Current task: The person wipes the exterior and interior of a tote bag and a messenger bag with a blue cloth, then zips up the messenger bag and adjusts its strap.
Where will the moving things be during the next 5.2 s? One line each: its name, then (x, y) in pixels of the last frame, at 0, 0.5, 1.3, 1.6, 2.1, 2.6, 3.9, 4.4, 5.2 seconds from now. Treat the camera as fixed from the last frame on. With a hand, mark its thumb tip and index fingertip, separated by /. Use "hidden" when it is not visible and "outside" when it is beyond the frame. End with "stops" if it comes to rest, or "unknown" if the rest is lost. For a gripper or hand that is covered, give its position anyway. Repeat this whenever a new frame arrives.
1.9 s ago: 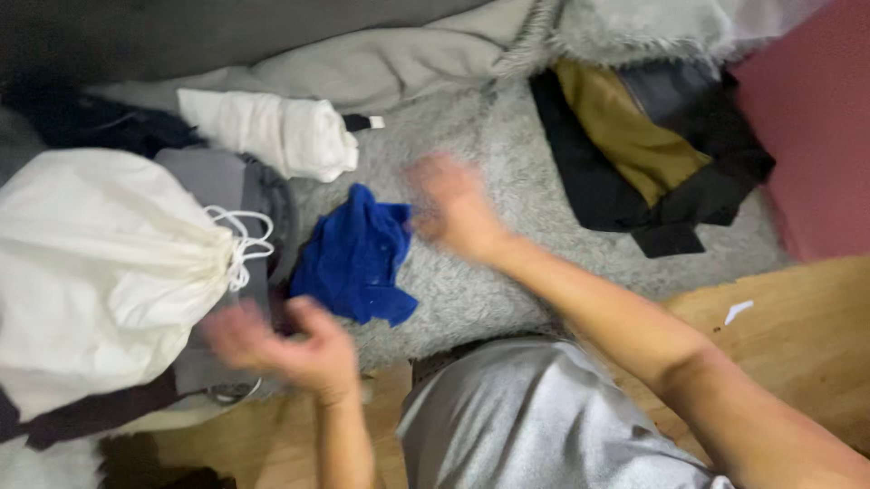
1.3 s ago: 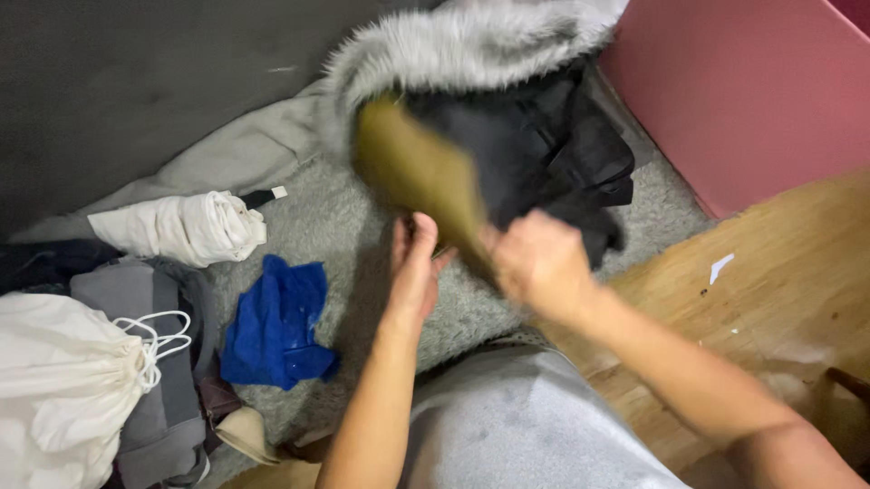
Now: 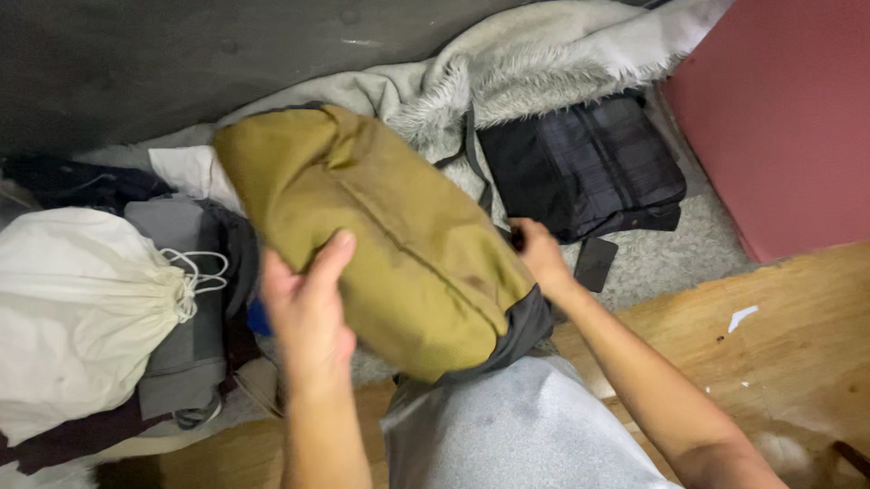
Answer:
olive and black tote bag: (387, 244) (346, 273) (453, 219) (446, 216) (454, 225) (460, 220) (459, 232) (459, 225) (467, 208)
blue cloth: (257, 318) (280, 291) (299, 269) (327, 263) (348, 232) (388, 180) (497, 203) (444, 106) (521, 176)
left hand: (344, 241)/(305, 206) (319, 325)/(290, 246) (337, 284)/(312, 273) (356, 274)/(332, 248) (353, 234)/(343, 231) (400, 190)/(402, 197) (490, 203)/(490, 198) (449, 118)/(441, 123) (548, 182)/(535, 158)
right hand: (504, 230)/(508, 226) (429, 249)/(445, 237) (542, 206)/(601, 176) (487, 248)/(513, 200) (468, 278)/(476, 237) (472, 274)/(478, 236) (513, 276)/(504, 256) (508, 273)/(496, 257) (582, 270)/(584, 255)

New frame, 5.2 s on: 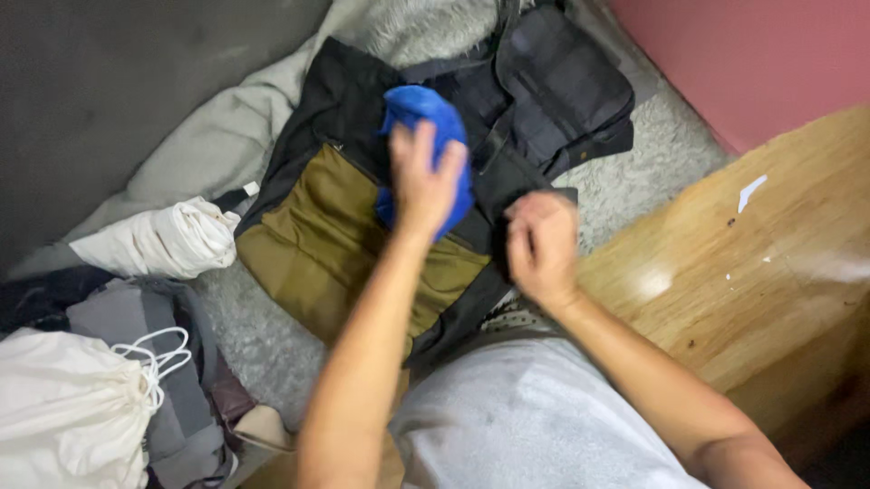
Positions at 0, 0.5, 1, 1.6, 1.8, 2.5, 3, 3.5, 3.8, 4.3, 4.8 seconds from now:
olive and black tote bag: (381, 204) (381, 189) (358, 215) (329, 221) (323, 232) (300, 258) (283, 241) (296, 217) (289, 231) (292, 223) (281, 225)
blue cloth: (427, 149) (446, 254) (282, 354) (386, 289) (242, 328) (227, 405) (270, 384) (322, 308) (235, 357) (275, 329) (318, 336)
left hand: (458, 147)/(436, 124) (442, 290)/(437, 293) (294, 334)/(286, 339) (389, 324)/(382, 331) (298, 329)/(290, 330) (288, 413)/(257, 401) (257, 328)/(247, 343) (410, 271)/(387, 258) (251, 353)/(247, 365) (293, 331)/(272, 342) (402, 295)/(381, 287)
right hand: (520, 232)/(516, 217) (545, 193)/(555, 199) (473, 203)/(474, 199) (452, 220)/(467, 216) (436, 235)/(457, 227) (440, 299)/(433, 239) (397, 249)/(411, 233) (393, 222)/(394, 211) (386, 240)/(398, 222) (396, 239)/(408, 223) (387, 242)/(404, 224)

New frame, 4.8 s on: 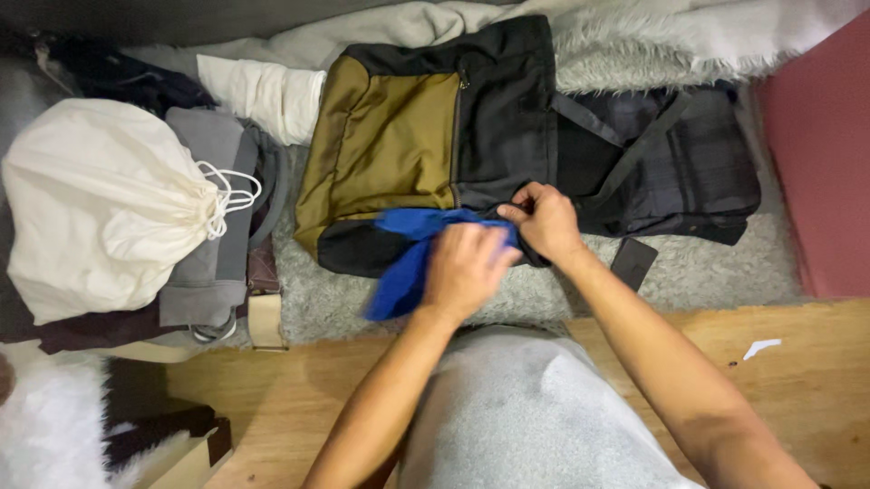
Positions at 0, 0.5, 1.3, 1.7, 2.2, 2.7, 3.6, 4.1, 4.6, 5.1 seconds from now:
olive and black tote bag: (432, 143) (438, 154) (455, 182) (454, 183) (458, 212) (469, 203) (457, 208) (471, 211) (475, 169) (439, 199)
blue cloth: (419, 251) (352, 253) (449, 257) (367, 261) (373, 289) (480, 177) (318, 227) (354, 215) (270, 255) (350, 323)
left hand: (513, 257)/(497, 240) (354, 250)/(335, 220) (459, 246)/(447, 251) (356, 217)/(333, 192) (364, 257)/(355, 226) (480, 205)/(493, 186) (350, 189)/(339, 203) (356, 161)/(339, 167) (293, 258)/(292, 225) (354, 250)/(339, 257)
right hand: (502, 210)/(524, 203) (495, 256)/(507, 227) (506, 243)/(515, 197) (509, 244)/(520, 200) (506, 242)/(525, 199) (507, 260)/(550, 214) (530, 255)/(549, 226) (529, 110)/(533, 115) (614, 239)/(617, 216) (534, 237)/(569, 224)

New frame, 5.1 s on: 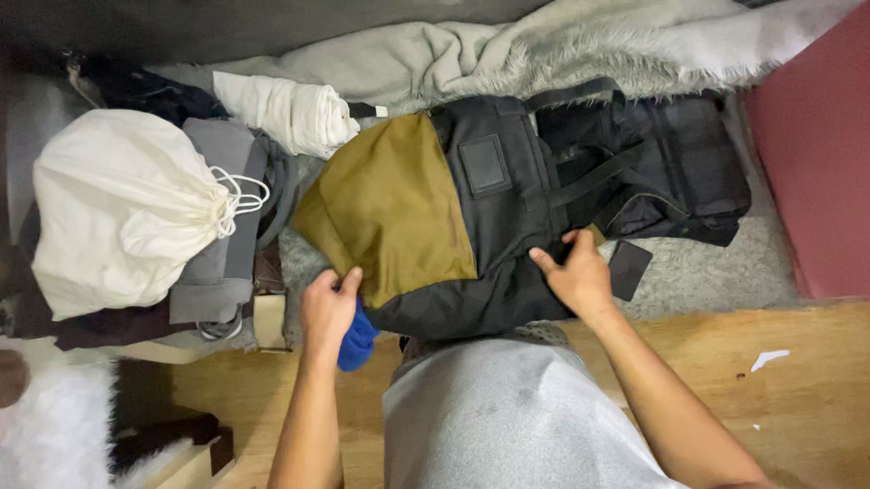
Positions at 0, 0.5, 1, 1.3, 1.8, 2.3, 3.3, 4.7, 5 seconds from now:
olive and black tote bag: (442, 217) (415, 192) (422, 190) (412, 199) (420, 204) (433, 235) (436, 237) (446, 233) (446, 233)
blue cloth: (355, 340) (325, 299) (449, 238) (363, 284) (381, 308) (384, 295) (450, 235) (484, 286) (486, 295)
left hand: (359, 268)/(345, 275) (302, 213)/(281, 226) (445, 266)/(452, 247) (352, 255)/(337, 266) (355, 264)/(332, 256) (382, 300)/(373, 275) (440, 252)/(449, 229) (508, 228)/(503, 218) (524, 245)/(521, 236)
right hand: (535, 253)/(570, 240) (518, 220)/(523, 204) (535, 238)/(530, 206) (525, 236)/(522, 216) (516, 233)/(535, 214) (550, 280)/(559, 264) (499, 266)/(507, 230) (561, 247)/(564, 223) (560, 250)/(579, 220)

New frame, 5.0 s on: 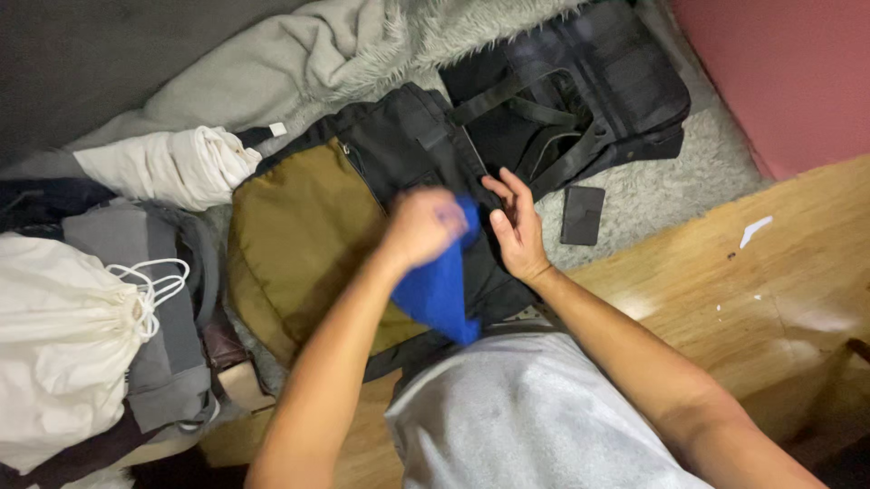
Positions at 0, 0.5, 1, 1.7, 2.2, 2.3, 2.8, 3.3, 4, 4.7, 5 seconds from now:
olive and black tote bag: (374, 231) (377, 239) (377, 239) (382, 242) (377, 246) (372, 247) (367, 245) (356, 262) (353, 275) stops
blue cloth: (438, 278) (445, 241) (500, 272) (425, 298) (442, 185) (447, 204) (327, 280) (369, 247) (268, 242) (377, 245) (268, 216)
left hand: (459, 215)/(454, 205) (470, 179)/(467, 167) (515, 249)/(513, 233) (439, 247)/(440, 231) (441, 116)/(430, 111) (471, 153)/(454, 162) (321, 270)/(315, 276) (379, 208)/(373, 194) (265, 193)/(271, 190) (423, 263)/(424, 252) (282, 203)/(259, 190)
right hand: (495, 210)/(506, 170) (522, 205)/(523, 161) (537, 172)/(514, 158) (463, 209)/(485, 173) (467, 223)/(486, 188) (466, 221)/(485, 186) (384, 106)/(418, 78) (425, 198)/(413, 167) (443, 275)/(437, 269) (444, 279)/(431, 269) (426, 284)/(436, 270)

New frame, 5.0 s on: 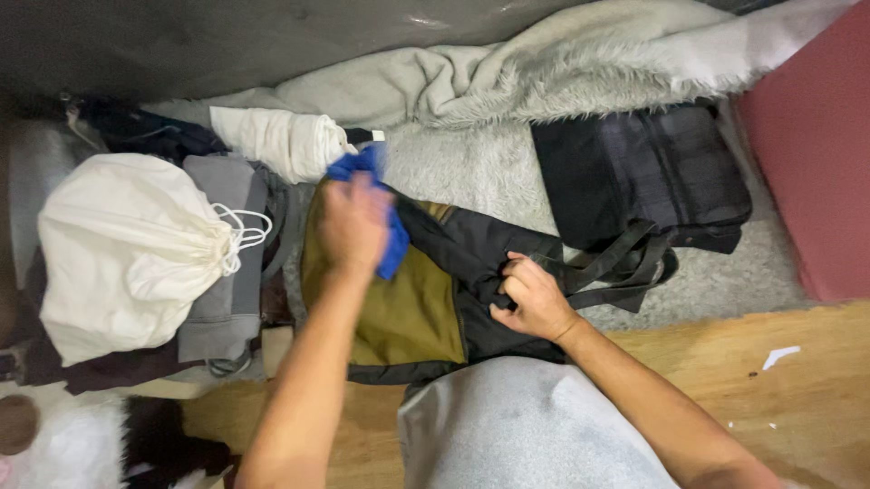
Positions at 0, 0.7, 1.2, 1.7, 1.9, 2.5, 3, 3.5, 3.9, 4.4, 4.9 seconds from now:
olive and black tote bag: (428, 283) (440, 252) (444, 252) (439, 252) (431, 246) (456, 239) (456, 248) (460, 246) (460, 243) (458, 247) (445, 257)
blue cloth: (370, 206) (407, 194) (373, 173) (321, 286) (419, 282) (326, 267) (358, 231) (368, 382) (397, 366) (399, 329) (327, 362)
left hand: (386, 198)/(369, 182) (407, 179)/(383, 162) (374, 187)/(369, 161) (337, 273)/(307, 281) (415, 284)/(408, 285) (336, 269)/(311, 244) (350, 208)/(349, 192) (390, 346)/(393, 343) (412, 329)/(412, 331) (415, 299)/(416, 306) (368, 395)/(334, 383)
right hand: (493, 302)/(509, 291) (483, 229)/(487, 191) (486, 231)/(491, 194) (482, 226)/(487, 191) (457, 225)/(481, 222) (517, 217)/(528, 230) (428, 278)/(420, 217) (435, 262)/(424, 220) (431, 260)/(422, 219) (431, 262)/(421, 221) (513, 259)/(515, 225)

